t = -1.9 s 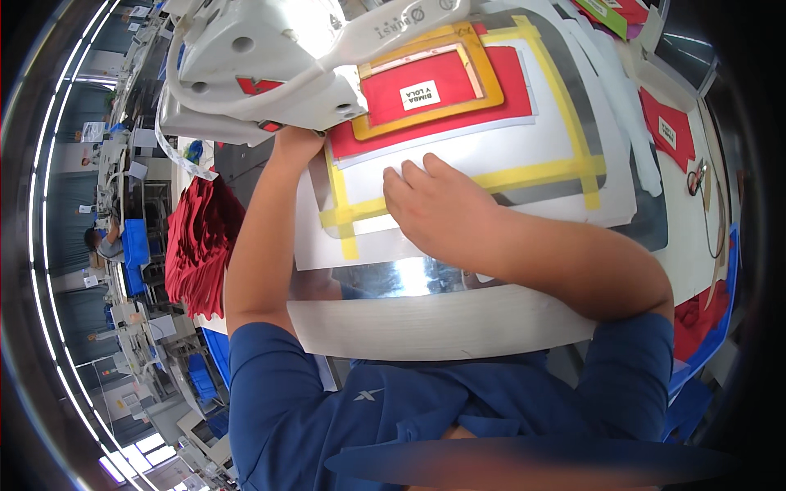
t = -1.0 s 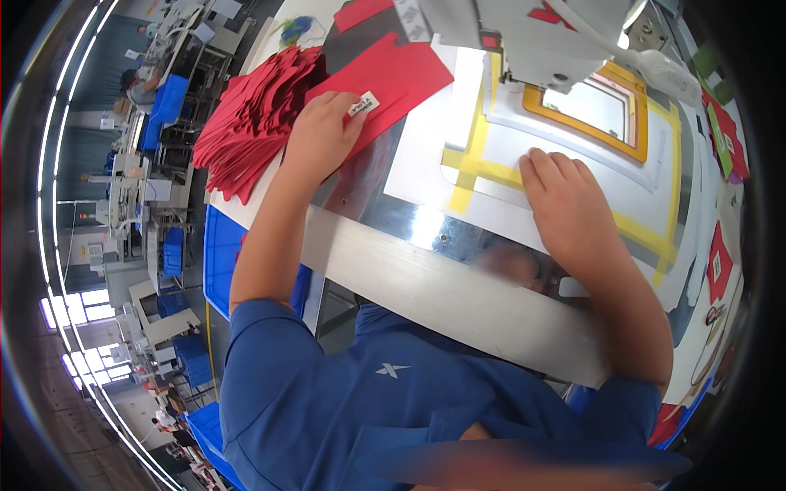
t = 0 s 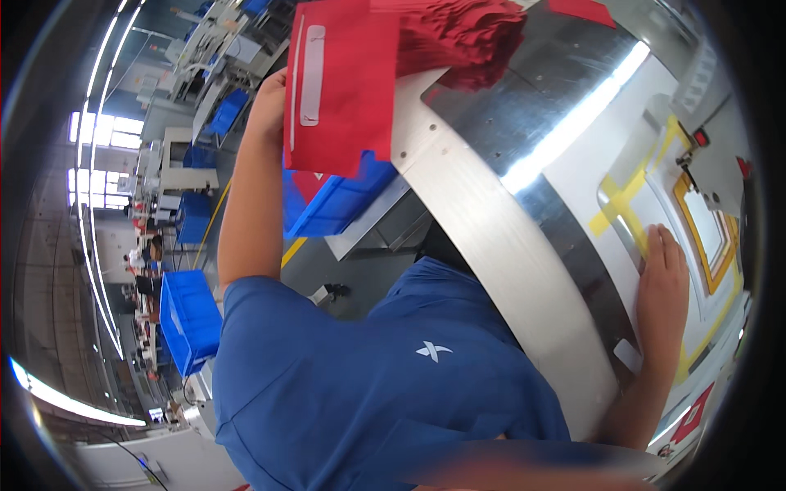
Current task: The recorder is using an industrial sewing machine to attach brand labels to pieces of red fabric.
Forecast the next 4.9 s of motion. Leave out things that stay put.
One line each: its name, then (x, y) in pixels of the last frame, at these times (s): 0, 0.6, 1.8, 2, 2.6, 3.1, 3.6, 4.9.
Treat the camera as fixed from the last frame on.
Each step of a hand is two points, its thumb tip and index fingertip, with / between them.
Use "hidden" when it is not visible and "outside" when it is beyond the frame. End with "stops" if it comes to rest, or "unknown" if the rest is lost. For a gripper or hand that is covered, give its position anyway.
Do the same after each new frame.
red fabric panel with sewn label: (341, 88) (321, 162) stops
white backing strip: (628, 356) (628, 356) (630, 369) (624, 371) (685, 254) (685, 253) (689, 267) (689, 263)
left hand: (312, 78)/(319, 67) (288, 144)/(290, 142) (632, 285)/(655, 288) (625, 299)/(651, 298) (674, 227)/(665, 218) (651, 226)/(649, 211) (621, 328)/(675, 294) (642, 319)/(687, 283)
right hand: (654, 263)/(657, 231) (662, 265)/(661, 230) (599, 384)/(614, 377) (596, 382)/(606, 377) (691, 287)/(691, 294) (690, 285)/(688, 303) (693, 284)/(689, 305) (695, 280)/(709, 267)

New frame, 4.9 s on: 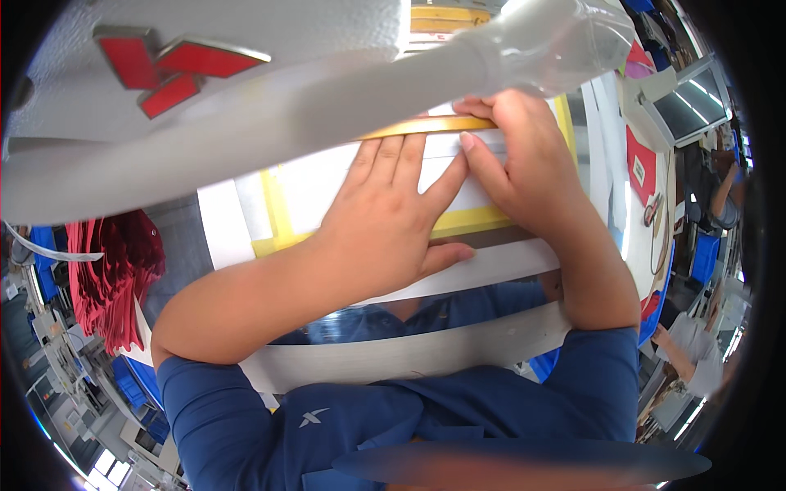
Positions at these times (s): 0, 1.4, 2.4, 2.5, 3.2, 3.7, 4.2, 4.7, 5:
white backing strip: (440, 145) (376, 148) (376, 148) (376, 148) (376, 148) (376, 148) (376, 148) hidden hidden
plain red fabric panel: hidden (85, 242) (149, 127) (195, 135) (227, 144) (260, 141) (397, 87) stops
left hand: (461, 247)/(468, 152) (68, 282)/(61, 272) (178, 206)/(168, 164) (245, 220)/(228, 174) (303, 266)/(257, 192) (311, 263)/(269, 182) (358, 238)/(318, 151) (346, 252)/(320, 163) (352, 266)/(332, 179)
right hand: (473, 139)/(473, 107) (486, 139)/(468, 103) (423, 224)/(413, 188) (398, 245)/(381, 207) (341, 231)/(339, 184) (397, 207)/(387, 155) (510, 180)/(517, 140) (523, 178)/(531, 146) (523, 188)/(534, 177)

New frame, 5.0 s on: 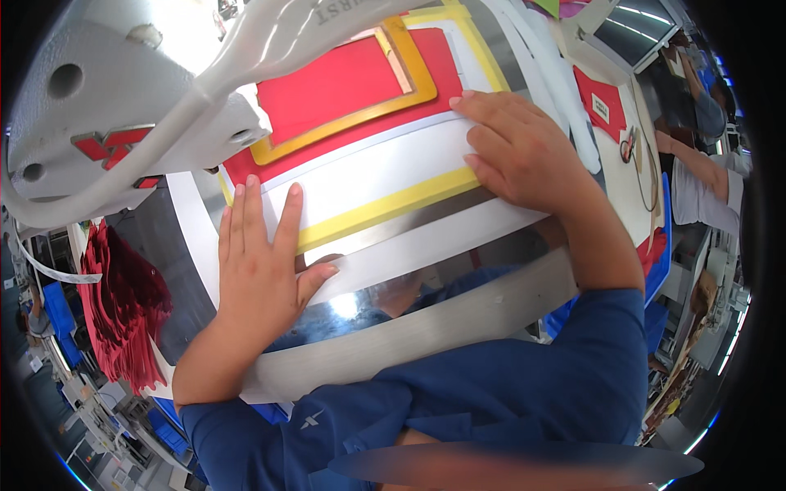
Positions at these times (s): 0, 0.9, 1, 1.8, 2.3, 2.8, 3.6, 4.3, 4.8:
plain red fabric panel: (338, 93) (338, 93) (338, 92) (336, 89) (337, 90) (339, 92) (345, 143) stops
small red patch with brand label: (599, 106) (599, 106) (599, 106) (599, 106) (599, 106) (599, 106) (599, 106) (594, 94) (473, 74)
left hand: (328, 266)/(290, 190) (335, 269)/(296, 192) (337, 262)/(296, 186) (337, 251)/(281, 170) (335, 250)/(274, 171) (335, 248)/(277, 172) (302, 241)/(258, 172) (319, 240)/(261, 176) (340, 188)/(291, 119)
right hand: (473, 154)/(480, 141) (467, 164)/(479, 148) (470, 164)/(480, 146) (470, 156)/(476, 138) (470, 157)/(475, 137) (471, 158)/(475, 136) (500, 115)/(511, 97) (600, 98)/(604, 103) (494, 66)/(506, 65)

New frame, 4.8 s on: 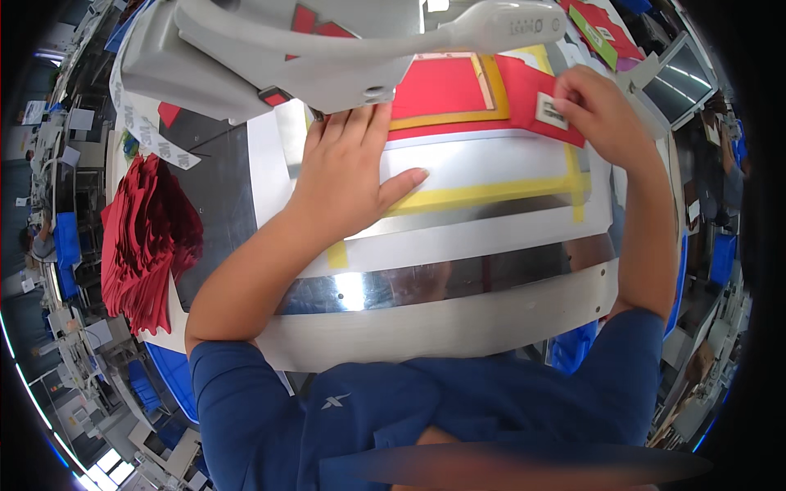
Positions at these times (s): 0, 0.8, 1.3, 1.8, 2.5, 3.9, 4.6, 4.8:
small red patch with brand label: (543, 104) (427, 86) (418, 93) (406, 101) (398, 108) (430, 93) (414, 99) (421, 99)
left hand: (415, 172)/(386, 100) (397, 178)/(380, 125) (391, 182)/(371, 120) (387, 190)/(368, 118) (390, 192)/(369, 118) (395, 192)/(372, 118) (414, 215)/(404, 137) (462, 220)/(450, 133)
right hand: (561, 101)/(571, 102) (439, 75)/(400, 53) (414, 65)/(393, 61) (403, 76)/(396, 66) (402, 90)/(396, 83) (396, 59)/(372, 51) (406, 63)/(367, 63) (417, 76)/(393, 72)

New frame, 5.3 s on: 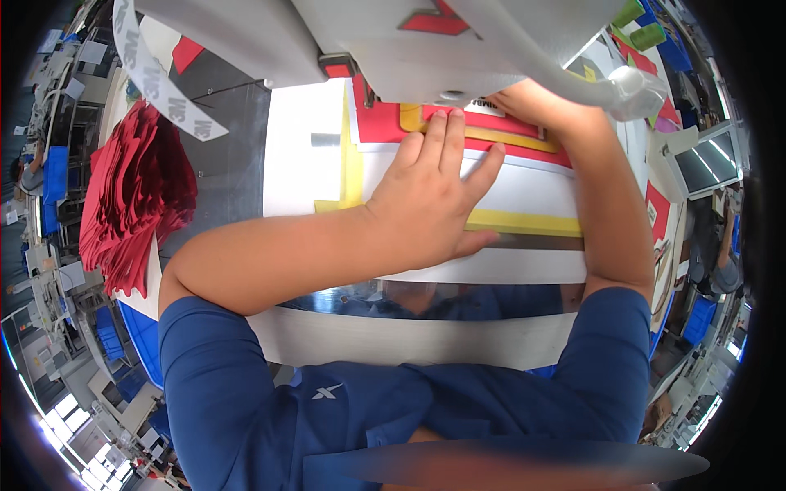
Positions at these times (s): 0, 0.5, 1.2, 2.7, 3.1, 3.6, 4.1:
small red patch with brand label: (481, 110) (488, 115) hidden (485, 148) (478, 151) (476, 160) (481, 158)
left hand: (485, 230)/(497, 149) (494, 239)/(500, 151) (497, 236)/(495, 143) (474, 299)/(495, 213) (469, 228)/(488, 151) (455, 253)/(471, 161) (470, 209)/(485, 143)
right hand: (488, 80)/(485, 64) (481, 76)/(490, 72) (484, 62)/(483, 58) (514, 124)/(483, 102) (541, 154)/(541, 129) (531, 163)/(535, 143) (528, 182)/(529, 157)

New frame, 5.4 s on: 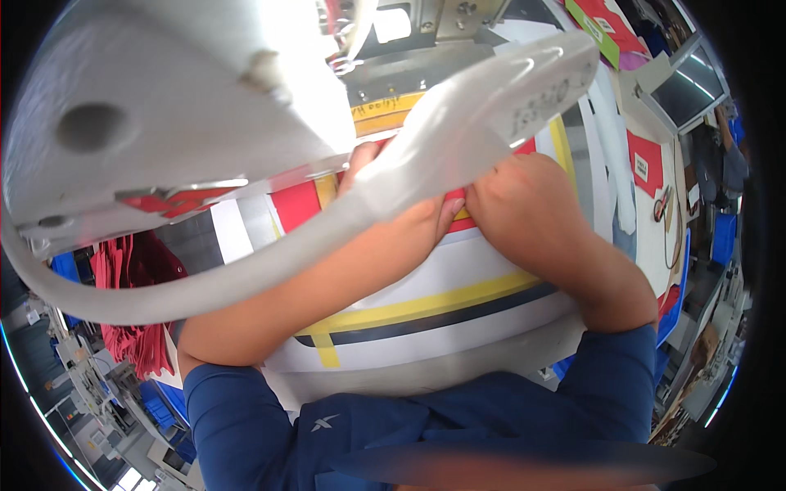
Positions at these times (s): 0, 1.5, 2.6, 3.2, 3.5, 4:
small red patch with brand label: hidden (427, 171) (353, 190) (328, 199) (340, 193) (309, 203)
left hand: (448, 207)/(445, 147) (421, 252)/(391, 178) (342, 271)/(329, 192) (328, 245)/(314, 179) (334, 213)/(329, 162) (337, 216)/(329, 162)
right hand: (479, 194)/(468, 146) (481, 172)/(471, 133) (412, 181)/(400, 136) (377, 191)/(367, 140) (408, 253)/(383, 212) (400, 287)/(389, 268)

